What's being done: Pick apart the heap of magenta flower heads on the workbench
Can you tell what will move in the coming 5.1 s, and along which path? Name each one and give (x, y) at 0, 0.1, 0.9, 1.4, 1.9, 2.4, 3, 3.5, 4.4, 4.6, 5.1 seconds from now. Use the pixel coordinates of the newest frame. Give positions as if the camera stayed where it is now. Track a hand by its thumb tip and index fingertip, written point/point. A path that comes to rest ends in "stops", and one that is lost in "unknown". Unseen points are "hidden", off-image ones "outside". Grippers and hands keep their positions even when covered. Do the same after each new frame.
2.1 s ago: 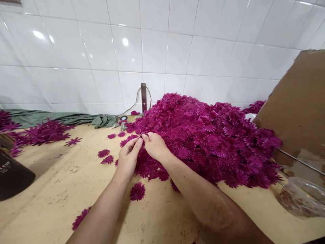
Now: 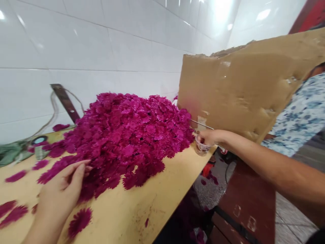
magenta flower head: hidden hidden hidden hidden (91, 167) (94, 165) (83, 165) (77, 170) (94, 162) (95, 165) (87, 168)
left hand: (83, 166)/(86, 163) (85, 166)/(88, 162) (89, 162)/(90, 156) (88, 165)/(90, 156) (87, 166)/(96, 168) (94, 164)/(96, 163) (76, 162)/(73, 167) (36, 176)/(37, 178) (98, 164)/(96, 157) (93, 164)/(94, 163) (86, 163)/(89, 167)
right hand: (203, 149)/(202, 151) (202, 150)/(202, 152) (139, 132)/(147, 142) (82, 156)/(93, 163) (89, 168)/(100, 168) (92, 158)/(100, 167) (87, 169)/(99, 165) (83, 171)/(92, 172) (92, 154)/(99, 165) (92, 153)/(98, 165) (81, 165)/(99, 165)

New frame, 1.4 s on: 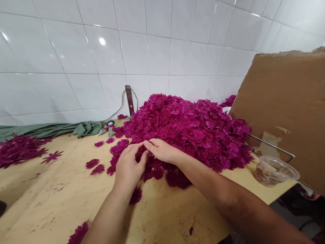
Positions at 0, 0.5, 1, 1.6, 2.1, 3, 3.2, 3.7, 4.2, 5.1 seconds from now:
left hand: (146, 151)/(146, 144) (144, 151)/(148, 155) (150, 152)/(150, 151) (139, 145)/(135, 148) (115, 147)/(115, 149) (154, 153)/(150, 146) (149, 151)/(148, 151) (144, 149)/(145, 152) (136, 148)/(135, 150) (141, 145)/(140, 143)
right hand: (142, 142)/(148, 151) (145, 154)/(153, 157) (148, 146)/(153, 156) (147, 154)/(155, 154) (147, 155)/(153, 158) (148, 143)/(152, 154) (149, 142)/(152, 154) (143, 150)/(154, 154) (146, 155)/(157, 156) (146, 151)/(153, 156)

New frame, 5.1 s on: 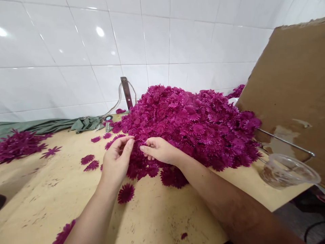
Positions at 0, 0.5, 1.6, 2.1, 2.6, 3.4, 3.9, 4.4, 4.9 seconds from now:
magenta flower head: hidden hidden hidden hidden (149, 135) (158, 124) (148, 138) (145, 143) (141, 147)
left hand: (132, 142)/(132, 140) (143, 146)/(136, 149) (139, 145)/(133, 144) (144, 149)/(136, 160) (151, 145)/(143, 157) (141, 145)/(131, 155) (136, 144)/(128, 155) (149, 148)/(145, 142) (141, 149)/(140, 147)
right hand: (139, 148)/(147, 153) (136, 158)/(147, 154) (140, 149)/(144, 153) (144, 143)/(148, 148) (149, 130)/(153, 136) (162, 122)/(163, 123) (147, 140)/(147, 141) (142, 137)/(149, 149) (141, 144)/(143, 152)

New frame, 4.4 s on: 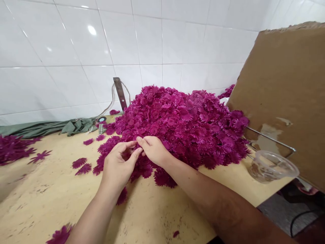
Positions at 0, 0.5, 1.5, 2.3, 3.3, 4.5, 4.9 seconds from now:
magenta flower head: (138, 144) (134, 149) (128, 149) (130, 149) (131, 149) (129, 150) (135, 149)
left hand: (141, 149)/(138, 143) (133, 150)/(133, 148) (119, 144)/(118, 141) (127, 149)/(125, 150) (125, 145)/(124, 144) (128, 145)/(127, 157) (128, 140)/(134, 139)
right hand: (135, 138)/(142, 150) (134, 145)/(136, 153) (128, 150)/(126, 152) (124, 153)/(137, 156) (131, 148)/(132, 151) (126, 147)/(133, 157) (126, 157)/(126, 154)

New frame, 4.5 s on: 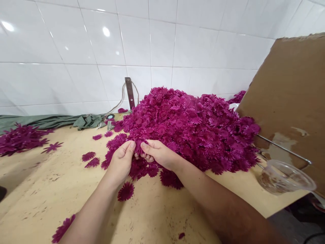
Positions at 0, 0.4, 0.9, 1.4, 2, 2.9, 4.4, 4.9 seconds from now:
left hand: (139, 142)/(136, 154) (140, 138)/(143, 138) unknown
right hand: (137, 145)/(142, 155) (134, 154)/(134, 152) (147, 130)/(145, 123) (149, 129)/(150, 115) (140, 135)/(143, 116) (137, 143)/(138, 118) (140, 136)/(145, 119) (150, 131)/(141, 117)

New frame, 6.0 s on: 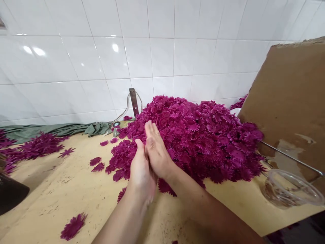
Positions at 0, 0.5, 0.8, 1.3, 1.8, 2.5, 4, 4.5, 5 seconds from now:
magenta flower head: hidden hidden hidden hidden (139, 149) (142, 150) (131, 154) (122, 181) (146, 150)
left hand: (141, 139)/(154, 134) (144, 139)/(158, 137) (123, 140)/(156, 133) (117, 134)/(137, 129) (125, 132)/(140, 130) (142, 152)/(140, 148) (130, 148)/(123, 151) (101, 148)/(94, 152) (115, 153)/(118, 149)
right hand: (148, 134)/(148, 121) (147, 135)/(146, 122) (118, 167)/(121, 136) (119, 163)/(124, 132) (132, 153)/(136, 135) (140, 151)/(142, 147) (131, 159)/(136, 163) (123, 178)/(126, 181) (143, 153)/(142, 151)

